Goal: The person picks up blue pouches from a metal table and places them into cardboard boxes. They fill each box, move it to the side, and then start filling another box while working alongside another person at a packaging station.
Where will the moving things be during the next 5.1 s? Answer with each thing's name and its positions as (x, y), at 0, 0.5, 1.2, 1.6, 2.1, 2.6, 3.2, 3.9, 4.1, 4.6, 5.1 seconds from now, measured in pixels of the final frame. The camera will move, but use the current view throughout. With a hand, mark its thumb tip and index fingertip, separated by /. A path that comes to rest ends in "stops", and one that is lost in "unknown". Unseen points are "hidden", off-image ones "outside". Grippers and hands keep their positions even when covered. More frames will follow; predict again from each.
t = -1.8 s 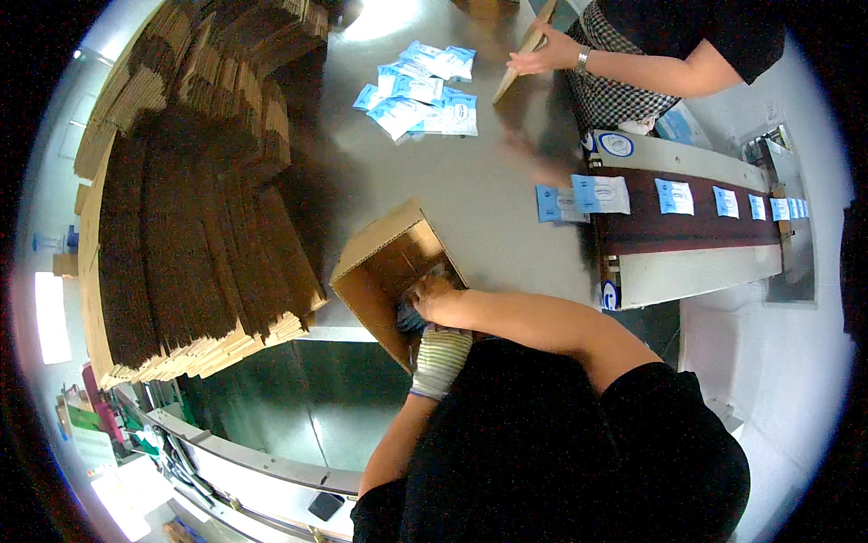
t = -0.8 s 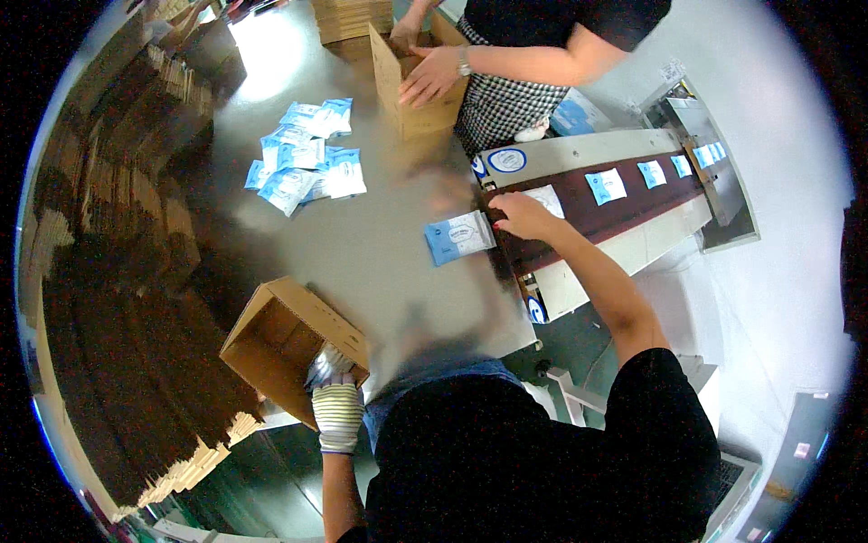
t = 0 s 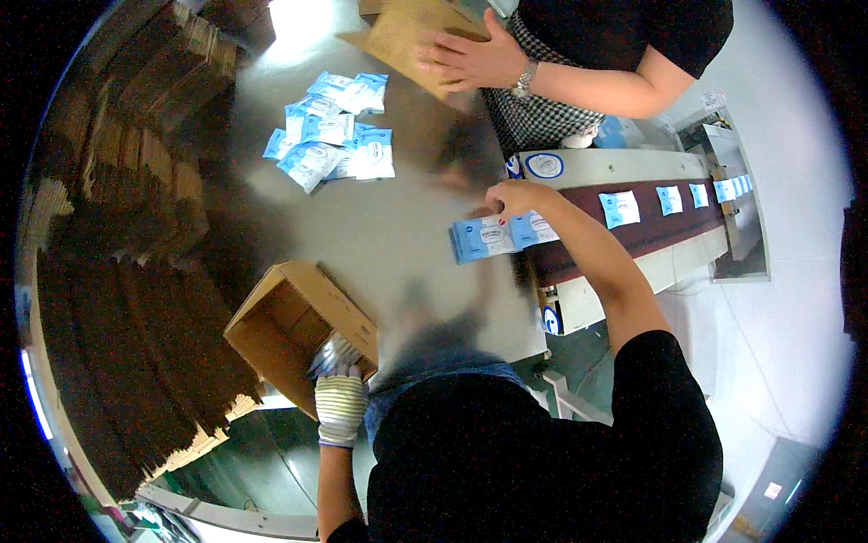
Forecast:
brown cardboard box: (300, 334) (301, 339) (317, 337) (309, 335) (304, 331) (301, 337) (303, 340) (307, 336) (319, 333) (321, 326) (255, 106)
brown cardboard box: hidden hidden hidden hidden hidden hidden hidden hidden hidden (66, 411) (58, 394)
stack of blue pouches: (335, 356) (334, 360) (335, 363) (335, 364) (336, 363) (333, 365) (335, 364) (336, 363) (330, 369) (307, 387) hidden
stack of blue pouches: (483, 239) (466, 274) (314, 354) (317, 344) (320, 344) (317, 346) (317, 346) (316, 344) (310, 347) (291, 358) hidden
stack of blue pouches: hidden hidden (484, 243) (484, 243) (484, 243) (484, 243) (484, 243) (384, 355) (276, 364) (272, 324) hidden
left hand: (362, 382)/(354, 374) (362, 388)/(359, 382) (384, 373)/(375, 357) (374, 386)/(369, 373) (365, 386)/(357, 360) (363, 390)/(355, 377) (368, 393)/(357, 381) (370, 384)/(368, 379) (376, 384)/(375, 382) (303, 428)/(289, 418) unknown
right hand: (503, 223)/(494, 205) (478, 286)/(468, 248) (325, 362)/(304, 345) (367, 412)/(341, 391) (483, 307)/(478, 285) (520, 246)/(518, 230) (514, 228)/(499, 208) (406, 372)/(384, 317) (305, 350)/(272, 333) (365, 397)/(355, 386) (233, 146)/(234, 127)

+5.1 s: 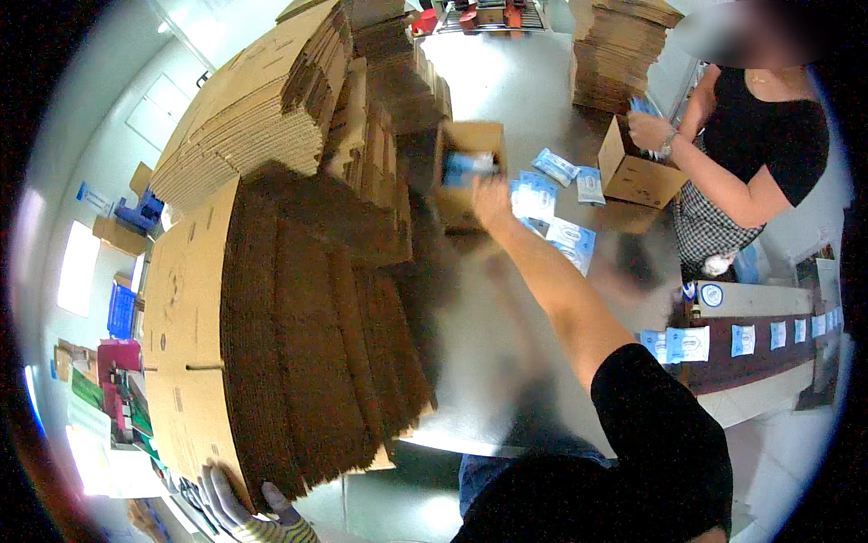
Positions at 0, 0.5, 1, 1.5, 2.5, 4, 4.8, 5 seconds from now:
brown cardboard box: (469, 160) (484, 83) stops
brown cardboard box: (187, 346) (238, 391) (187, 437) (577, 418) (556, 429) (480, 412) stops
stack of blue pouches: (549, 220) (549, 220) (549, 220) (549, 220) (549, 220) (538, 269) (555, 373) (566, 377)
left hand: (256, 482)/(213, 473) (354, 499)/(330, 491) unknown
right hand: (479, 197)/(481, 180) (510, 360)/(507, 343) (613, 385)/(612, 362) (655, 336)/(652, 318) (604, 392)/(602, 356) (528, 298)/(516, 261) (549, 363)/(552, 332) (558, 386)/(561, 353)

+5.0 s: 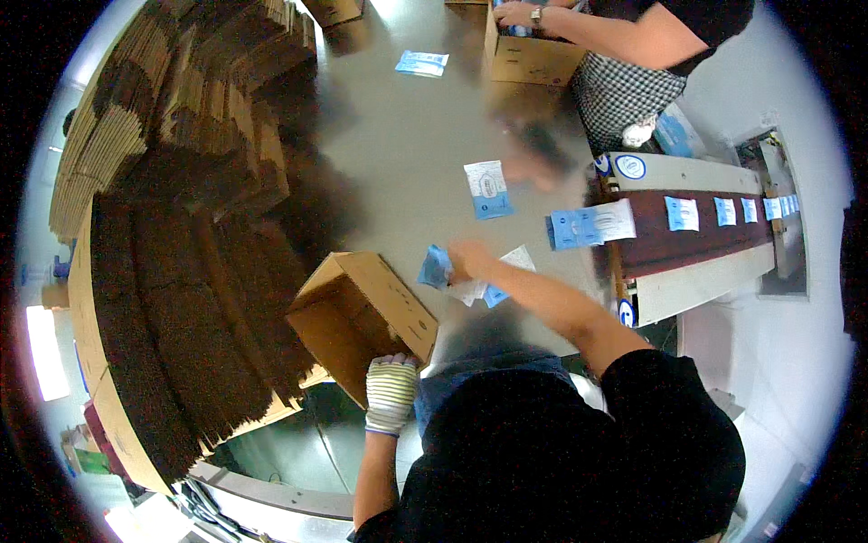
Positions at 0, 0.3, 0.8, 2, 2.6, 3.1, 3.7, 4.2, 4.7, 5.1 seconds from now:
brown cardboard box: (361, 326) (372, 334) (381, 337) (462, 329) (454, 328) (428, 326) (393, 266) (483, 307) (443, 378) (466, 360)
stack of blue pouches: (461, 274) (476, 296) (487, 221) (422, 321) (417, 316) hidden hidden (456, 359) stops
stack of blue pouches: (576, 228) (576, 228) (576, 228) (576, 228) (535, 303) (371, 299) (363, 252) (421, 330) (450, 331) (445, 332)
stack of blue pouches: hidden hidden hidden hidden (581, 225) (581, 225) (581, 225) (581, 225) (569, 229) (529, 277)
left hand: (414, 374)/(411, 366) (417, 376)/(413, 368) (428, 381)/(425, 375) (465, 366)/(461, 354) (465, 361)/(460, 348) (449, 314)/(435, 306) (427, 255)/(419, 243) (423, 281)/(414, 281) (454, 311)/(445, 307) (447, 312)/(439, 297)
right hand: (453, 285)/(450, 249) (486, 305)/(462, 276) (487, 237)/(484, 214) (560, 222)/(547, 201) (542, 310)/(542, 284) (413, 312)/(396, 266) (390, 262)/(370, 233) (426, 327)/(424, 323) (570, 230)/(561, 209) (535, 294)/(533, 269)

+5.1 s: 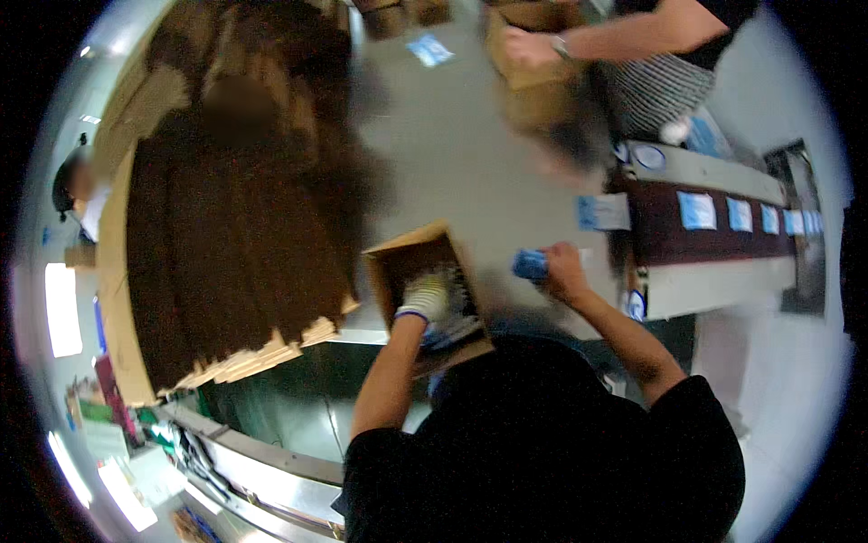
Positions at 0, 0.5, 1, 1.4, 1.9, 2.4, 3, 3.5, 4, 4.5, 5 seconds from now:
brown cardboard box: (427, 299) (419, 294) (435, 291) (443, 288) (424, 243) outside stops
brown cardboard box: (119, 278) (119, 278) (119, 278) (119, 278) (119, 278) (119, 278) (183, 221) (473, 315) (429, 291) (461, 282) (454, 290)
stack of blue pouches: (448, 307) (445, 305) (455, 306) (440, 283) (418, 248) hidden hidden hidden hidden hidden hidden
stack of blue pouches: (540, 265) (546, 269) (480, 236) (434, 267) (419, 212) hidden hidden hidden hidden hidden hidden
left hand: (450, 286)/(446, 271) (449, 286)/(438, 265) (459, 271)/(452, 257) (460, 317)/(454, 295) (383, 287)/(366, 273) (143, 358)/(103, 360) (304, 481)/(257, 466) (398, 328)/(388, 316) (369, 332)/(352, 325) (472, 351)/(424, 312) (466, 302)/(458, 283)
right hand: (543, 281)/(542, 255) (540, 294)/(558, 255) (477, 277)/(475, 233) (442, 274)/(429, 258) (440, 313)/(442, 304) (383, 130)/(373, 107) (523, 121)/(516, 93) (598, 171)/(578, 163) (492, 262)/(488, 212) (494, 254)/(498, 215) (525, 228)/(517, 209)

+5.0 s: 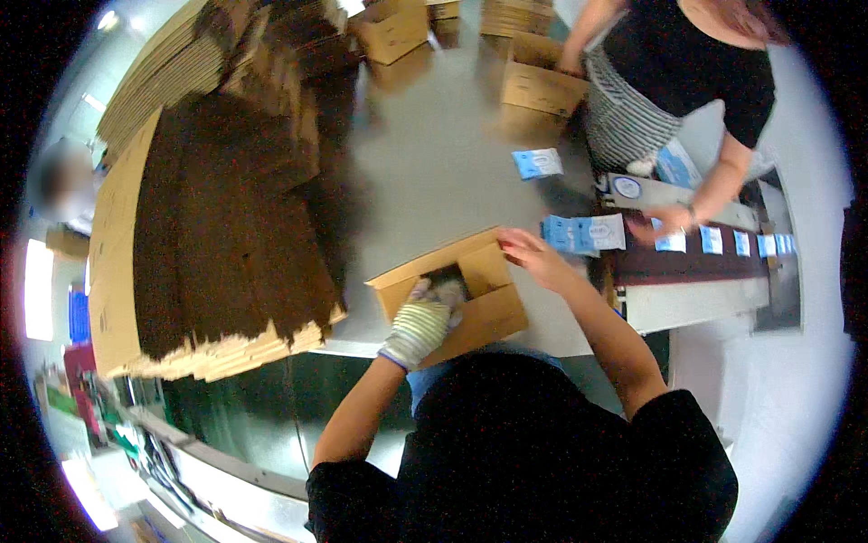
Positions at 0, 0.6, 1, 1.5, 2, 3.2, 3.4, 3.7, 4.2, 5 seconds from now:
brown cardboard box: (450, 299) (408, 288) (376, 305) (389, 265) (394, 275) stops
left hand: (458, 314)/(450, 299) (444, 286)/(436, 278) (379, 327)/(379, 296) (422, 331)/(413, 325) (429, 334)/(416, 327) (426, 323)/(414, 317) stops
right hand: (511, 253)/(504, 238) (487, 252)/(493, 215) (469, 292)/(457, 273) (503, 312)/(504, 284) (507, 326)/(507, 317) (504, 332)/(505, 335) (503, 330)/(503, 332) (496, 326)/(496, 325) (550, 310)/(545, 327) (572, 306)/(572, 320)

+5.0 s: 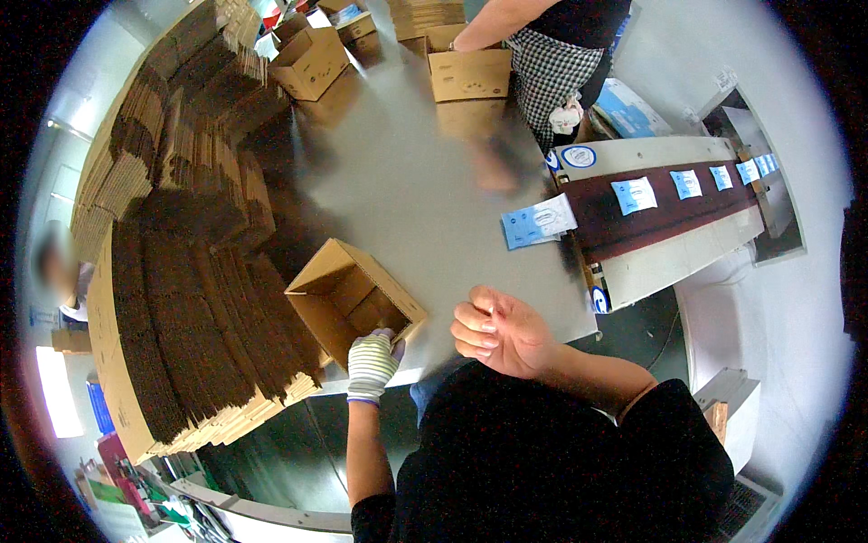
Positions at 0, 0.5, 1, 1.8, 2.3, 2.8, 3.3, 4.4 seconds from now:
brown cardboard box: (354, 304) (356, 305) (355, 307) (355, 301) (372, 315) (369, 320) (372, 317) (361, 318)
stack of blue pouches: (537, 223) (537, 223) (537, 223) (511, 285) (372, 334) (392, 325) (394, 329) (384, 329)
left hand: (401, 342)/(390, 339) (402, 345)/(390, 341) (397, 346)/(387, 345) (399, 345)/(388, 342) (427, 356)/(426, 350) (418, 349)/(415, 346) (418, 362)/(414, 358) (407, 350)/(405, 346)
right hand: (495, 303)/(502, 318) (476, 307)/(475, 296) (500, 237)/(500, 229) (519, 304)/(513, 268) (392, 337)/(371, 312) (396, 363)/(376, 349) (502, 277)/(493, 259) (532, 234)/(512, 228)

